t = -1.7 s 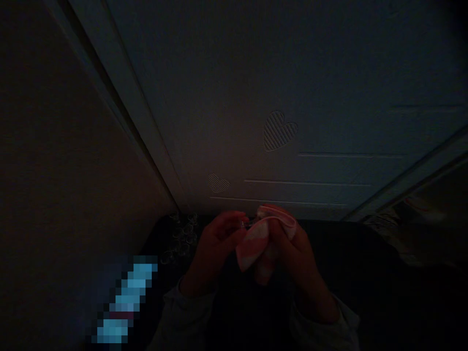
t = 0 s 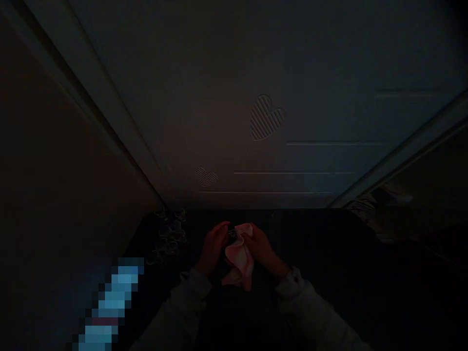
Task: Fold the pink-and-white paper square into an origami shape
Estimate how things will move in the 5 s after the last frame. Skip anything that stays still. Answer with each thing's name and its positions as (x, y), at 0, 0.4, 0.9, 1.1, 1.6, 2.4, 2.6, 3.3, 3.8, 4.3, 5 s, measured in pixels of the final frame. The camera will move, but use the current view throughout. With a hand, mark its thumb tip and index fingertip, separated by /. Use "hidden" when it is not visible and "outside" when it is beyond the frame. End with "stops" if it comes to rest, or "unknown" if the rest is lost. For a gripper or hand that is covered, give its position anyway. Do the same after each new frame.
small metal clip: (233, 233) (233, 235) (232, 234) (233, 235) (232, 235) (233, 235) (233, 235) (233, 236) (234, 235) (234, 234) (230, 223)
left hand: (227, 227)/(231, 224) (224, 226)/(230, 223) (223, 228)/(228, 225) (224, 227)/(229, 223) (224, 227)/(229, 224) (225, 228)/(228, 225) (223, 226)/(228, 224) (223, 225)/(228, 224) (223, 225)/(228, 225) (225, 228)/(228, 225) (221, 229)/(221, 225)

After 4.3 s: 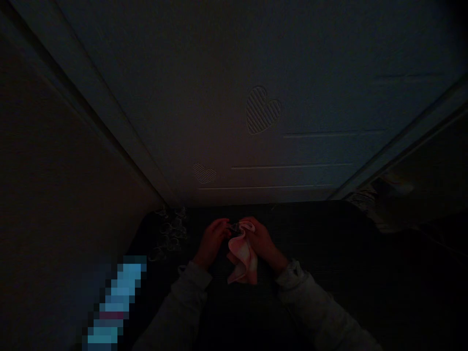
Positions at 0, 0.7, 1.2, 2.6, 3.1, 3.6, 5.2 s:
small metal clip: (235, 228) (230, 217) (237, 228) (304, 210) (304, 211) hidden (300, 213)
left hand: (225, 222)/(228, 220) (221, 224)/(221, 220) (238, 238)/(237, 227) (239, 243)/(242, 236) (239, 243)/(243, 236) (240, 243)/(243, 236) (199, 224)/(184, 217)
right hand: (244, 228)/(240, 224) (245, 226)/(244, 220) (243, 227)/(241, 223) (299, 211)/(305, 204) (298, 212)/(304, 205) unknown

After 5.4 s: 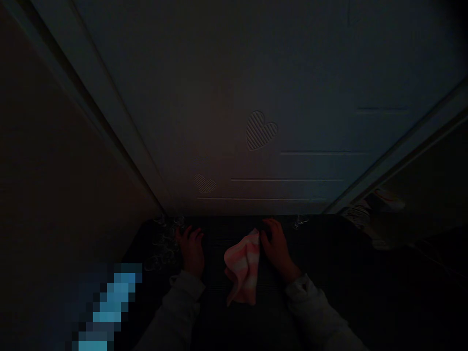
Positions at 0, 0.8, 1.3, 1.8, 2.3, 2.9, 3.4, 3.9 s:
right hand: (265, 232)/(263, 221) (264, 232)/(261, 223) (263, 233)/(261, 225) (195, 207)/(192, 211) (211, 208)/(209, 210) (230, 225)/(226, 223) stops

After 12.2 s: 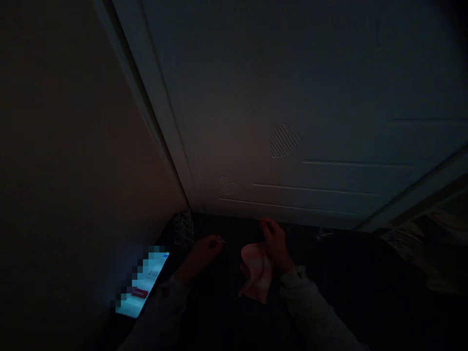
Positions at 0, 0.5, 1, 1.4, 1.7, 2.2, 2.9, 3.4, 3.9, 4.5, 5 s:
pink-and-white striped cloth: (256, 271) (257, 266) (258, 261) (254, 250) (253, 246) (253, 246) (248, 250) stops
small metal clip: (221, 240) (238, 233) (241, 239) (242, 234) (242, 232) (243, 234) (242, 234) (239, 230) (238, 234) (240, 235) (241, 236)
left hand: (221, 245)/(223, 246) (237, 239)/(236, 234) (236, 241)/(233, 235) (243, 237)/(240, 233) (242, 233)/(240, 228) (243, 234)/(241, 228) (240, 230)/(242, 229) (237, 229)/(240, 225) (235, 230)/(237, 224) (242, 237)/(243, 233) (239, 233)/(239, 229)
right hand: (263, 224)/(260, 221) (248, 256)/(248, 257) (255, 246)/(254, 250) (250, 236)/(247, 238) (248, 235)/(245, 234) (246, 238)/(248, 240) (239, 250)/(235, 248) (243, 246)/(236, 242) (251, 237)/(247, 236) (246, 239)/(245, 230) (250, 237)/(248, 233)

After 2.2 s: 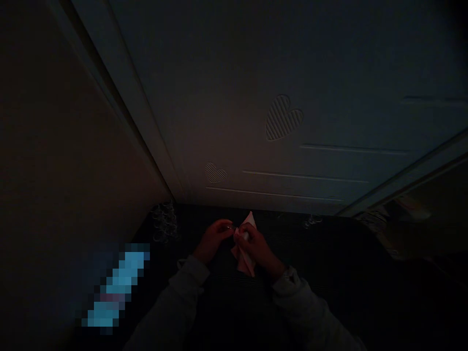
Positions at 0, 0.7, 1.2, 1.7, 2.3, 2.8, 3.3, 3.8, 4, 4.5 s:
left hand: (232, 230)/(231, 223) (229, 226)/(232, 223) (226, 225)/(229, 219) (223, 226)/(225, 219) (231, 233)/(233, 229) (229, 230)/(228, 224) stops
right hand: (237, 235)/(238, 236) (228, 249)/(223, 247) (233, 245)/(224, 240) (243, 234)/(237, 233) (236, 236)/(235, 225) (241, 233)/(239, 228) (234, 239)/(235, 237) (237, 240)/(234, 235) (240, 240)/(234, 232) (241, 240)/(236, 231)

